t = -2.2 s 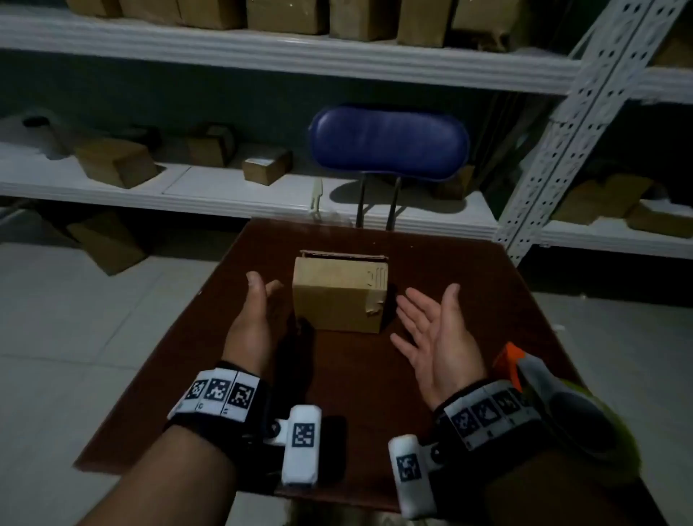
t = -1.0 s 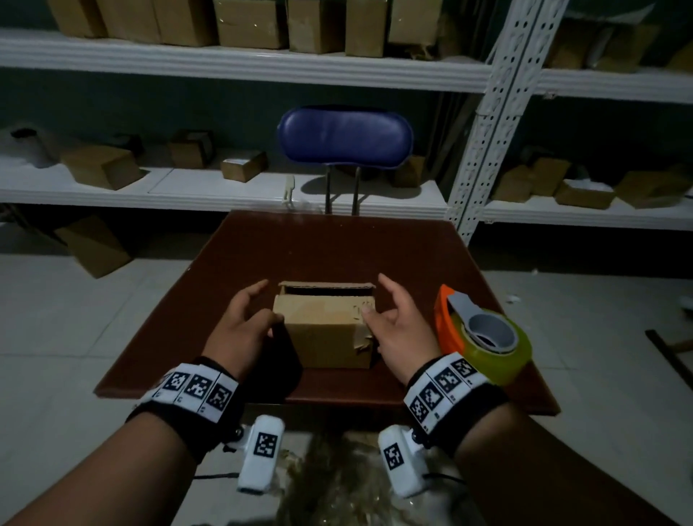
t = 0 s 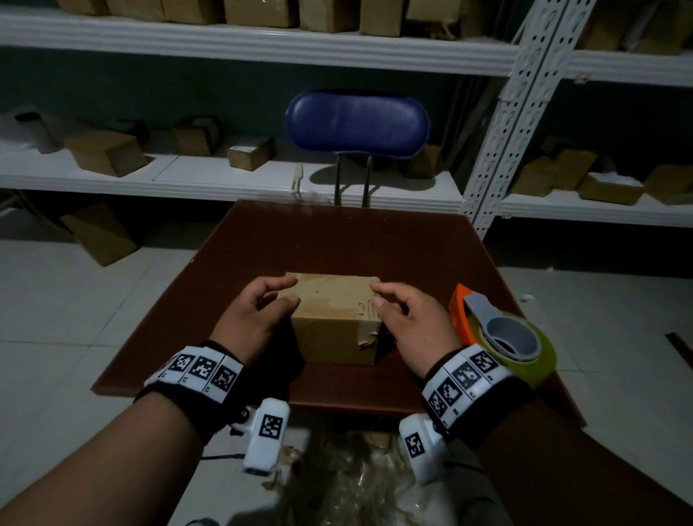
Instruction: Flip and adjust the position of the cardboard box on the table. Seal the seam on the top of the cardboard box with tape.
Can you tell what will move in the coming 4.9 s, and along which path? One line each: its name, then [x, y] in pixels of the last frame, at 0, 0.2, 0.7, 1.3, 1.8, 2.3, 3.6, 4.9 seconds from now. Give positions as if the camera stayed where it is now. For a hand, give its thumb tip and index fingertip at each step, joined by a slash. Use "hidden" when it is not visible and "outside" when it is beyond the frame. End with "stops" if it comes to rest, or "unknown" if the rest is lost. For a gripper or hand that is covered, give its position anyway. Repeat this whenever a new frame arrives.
small brown cardboard box: [332, 317] [333, 317] [351, 314] [360, 314] [358, 312] [347, 317] stops
orange tape dispenser with clear tape roll: [501, 336] [501, 336] [489, 336] [484, 327] [458, 263] [383, 229] [371, 252] [398, 256]
left hand: [296, 293]/[297, 278] [297, 294]/[299, 278] [315, 291]/[315, 276] [322, 288]/[324, 274] [325, 279]/[325, 266] [256, 205]/[312, 245] [272, 233]/[280, 265] [259, 250]/[266, 282]
right hand: [380, 296]/[371, 280] [379, 296]/[372, 283] [453, 303]/[489, 296] [470, 319]/[486, 290] [459, 203]/[457, 233] [334, 180]/[356, 199] [312, 213]/[333, 222] [346, 223]/[375, 233]

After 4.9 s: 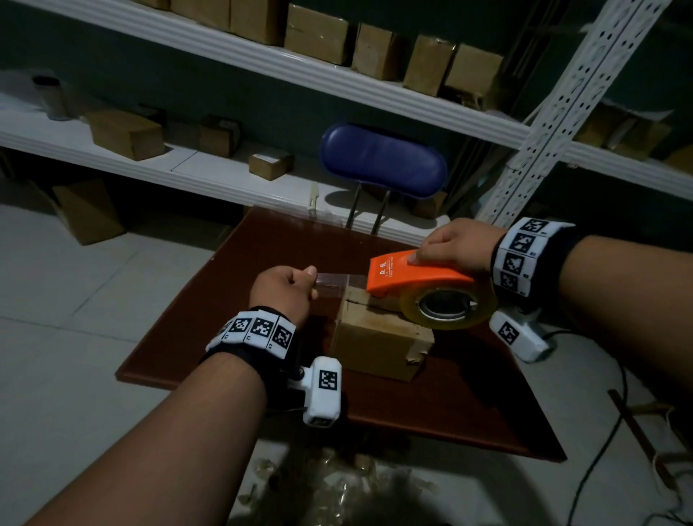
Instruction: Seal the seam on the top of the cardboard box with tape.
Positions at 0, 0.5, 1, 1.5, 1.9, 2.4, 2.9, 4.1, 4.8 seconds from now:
small brown cardboard box: [381, 336] [381, 336] [381, 336] [390, 336] [394, 339] stops
orange tape dispenser with clear tape roll: [432, 289] [424, 288] [422, 289] [423, 289] [432, 291] [444, 292] [459, 300] [487, 315] [495, 322]
left hand: [313, 264]/[315, 294] [320, 290]/[323, 312] [327, 312]/[316, 319] [352, 281]/[357, 288] [359, 283]/[356, 291] [360, 283]/[356, 290] [362, 285]/[358, 291] [364, 288]/[358, 291] [365, 289]/[358, 293]
right hand: [402, 254]/[421, 266] [393, 251]/[412, 261] [394, 250]/[409, 263] [393, 252]/[413, 266] [398, 266]/[417, 269] [410, 270]/[423, 273] [427, 276]/[439, 278] [458, 287]/[468, 292] [466, 296]/[476, 299]

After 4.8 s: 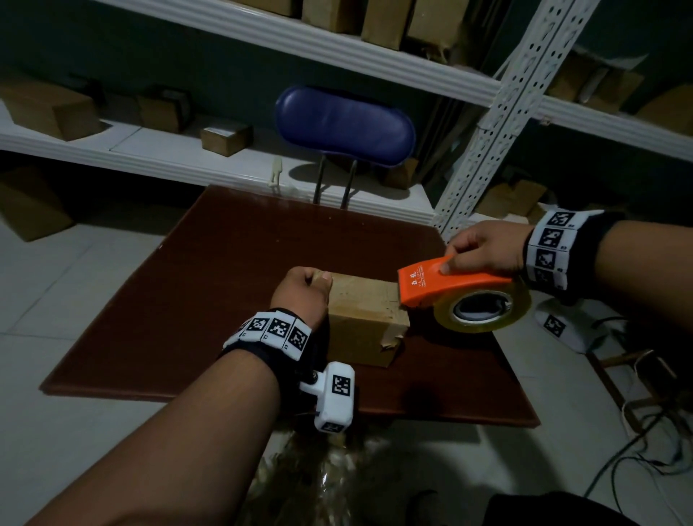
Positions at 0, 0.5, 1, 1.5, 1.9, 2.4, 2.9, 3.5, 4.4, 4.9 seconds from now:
small brown cardboard box: [363, 319] [339, 318] [326, 316] stops
orange tape dispenser with clear tape roll: [465, 293] [439, 303] [415, 301] [429, 301] [447, 304] [458, 305] [460, 304] [462, 306] [423, 307] [423, 300]
left hand: [326, 268]/[320, 273] [302, 264]/[304, 275] [331, 272]/[304, 252] [331, 279]/[305, 262] stops
right hand: [433, 268]/[444, 271] [409, 274]/[426, 279] [386, 270]/[405, 275] [402, 273]/[417, 279] [421, 276]/[436, 281] [430, 277]/[443, 283] [431, 279]/[442, 284] [436, 278]/[449, 284] [378, 286]/[407, 281] [408, 293]/[428, 274]

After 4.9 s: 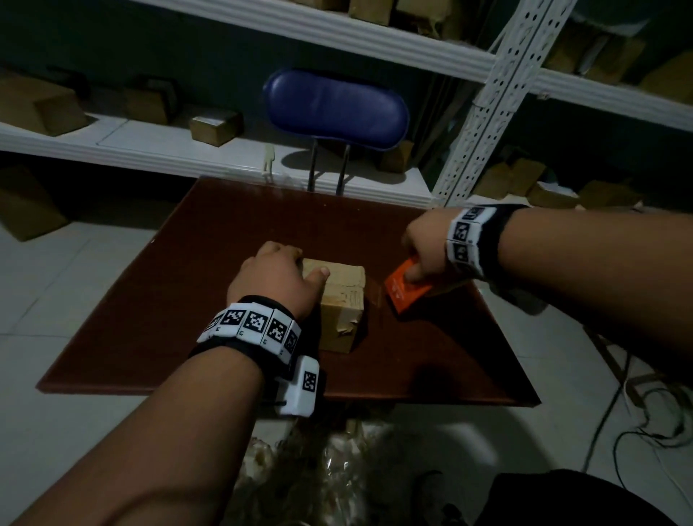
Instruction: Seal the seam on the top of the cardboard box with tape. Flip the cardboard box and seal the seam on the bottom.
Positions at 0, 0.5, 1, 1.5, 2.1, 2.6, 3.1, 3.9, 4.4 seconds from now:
orange tape dispenser with clear tape roll: [420, 284] [419, 300] [423, 309] [438, 306] stops
left hand: [325, 268]/[300, 254] [328, 266]/[301, 253] [329, 265]/[300, 253] [329, 266]/[299, 253] [331, 267]/[301, 257] [326, 262]/[303, 252] [282, 238]/[283, 272] [281, 262]/[279, 273] [308, 264]/[296, 273]
right hand: [404, 278]/[424, 258] [404, 303]/[421, 280] [414, 258]/[421, 275] [389, 272]/[362, 307] [367, 282]/[350, 304] [392, 256]/[372, 263] [371, 260]/[368, 255] [357, 278]/[359, 259] [350, 274]/[343, 276]

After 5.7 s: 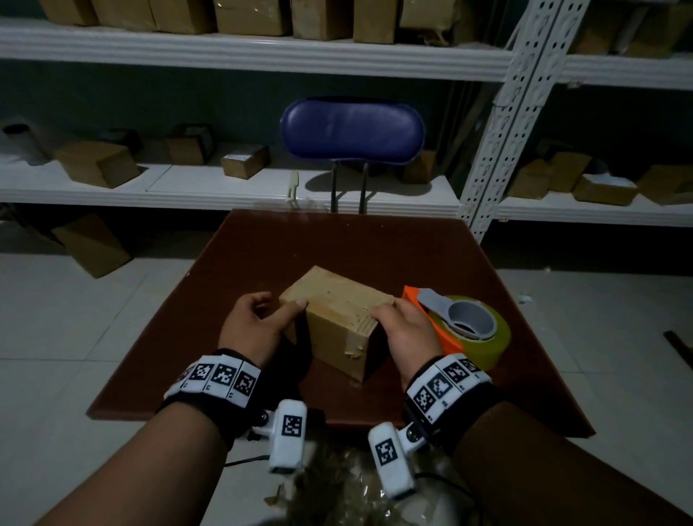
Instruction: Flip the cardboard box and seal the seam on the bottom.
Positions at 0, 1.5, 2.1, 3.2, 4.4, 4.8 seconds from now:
small brown cardboard box: [337, 320] [336, 305] stops
orange tape dispenser with clear tape roll: [457, 326] [454, 318] [418, 317] [401, 324] [418, 328] [420, 331]
left hand: [301, 300]/[273, 294] [308, 288]/[306, 284] [328, 277]/[352, 285] [334, 302]/[338, 314] [316, 307]/[317, 318] [323, 322]/[321, 323]
right hand: [371, 303]/[363, 307] [433, 325]/[442, 289] [405, 316]/[408, 282] [395, 336]/[389, 289] [410, 342]/[402, 291] [413, 345]/[403, 294]

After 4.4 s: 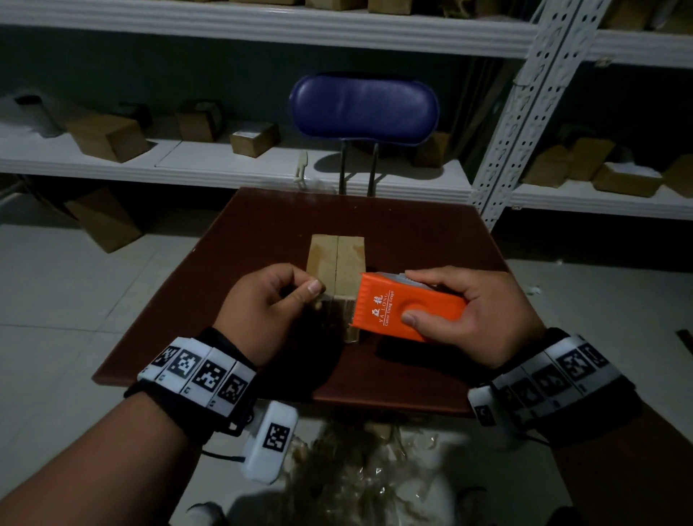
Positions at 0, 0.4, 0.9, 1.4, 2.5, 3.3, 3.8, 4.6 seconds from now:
small brown cardboard box: [336, 284] [336, 284] [336, 284] [336, 284] [336, 284] [344, 282] [351, 279] [350, 278]
orange tape dispenser with clear tape roll: [417, 308] [418, 312] [431, 311] [431, 311] [428, 305] [431, 301] [449, 299] [429, 282]
left hand: [315, 284]/[316, 295] [322, 300]/[320, 300] [301, 301]/[299, 300] [300, 309]/[293, 308] [300, 300]/[288, 296] [340, 307]/[331, 262] [337, 304]/[329, 283] [343, 297]/[336, 282]
right hand: [408, 322]/[403, 272] [410, 326]/[404, 274] [425, 324]/[419, 277] [424, 327]/[418, 279] [414, 317]/[418, 278] [417, 313]/[424, 277] [432, 309]/[437, 271] [399, 280]/[428, 265]

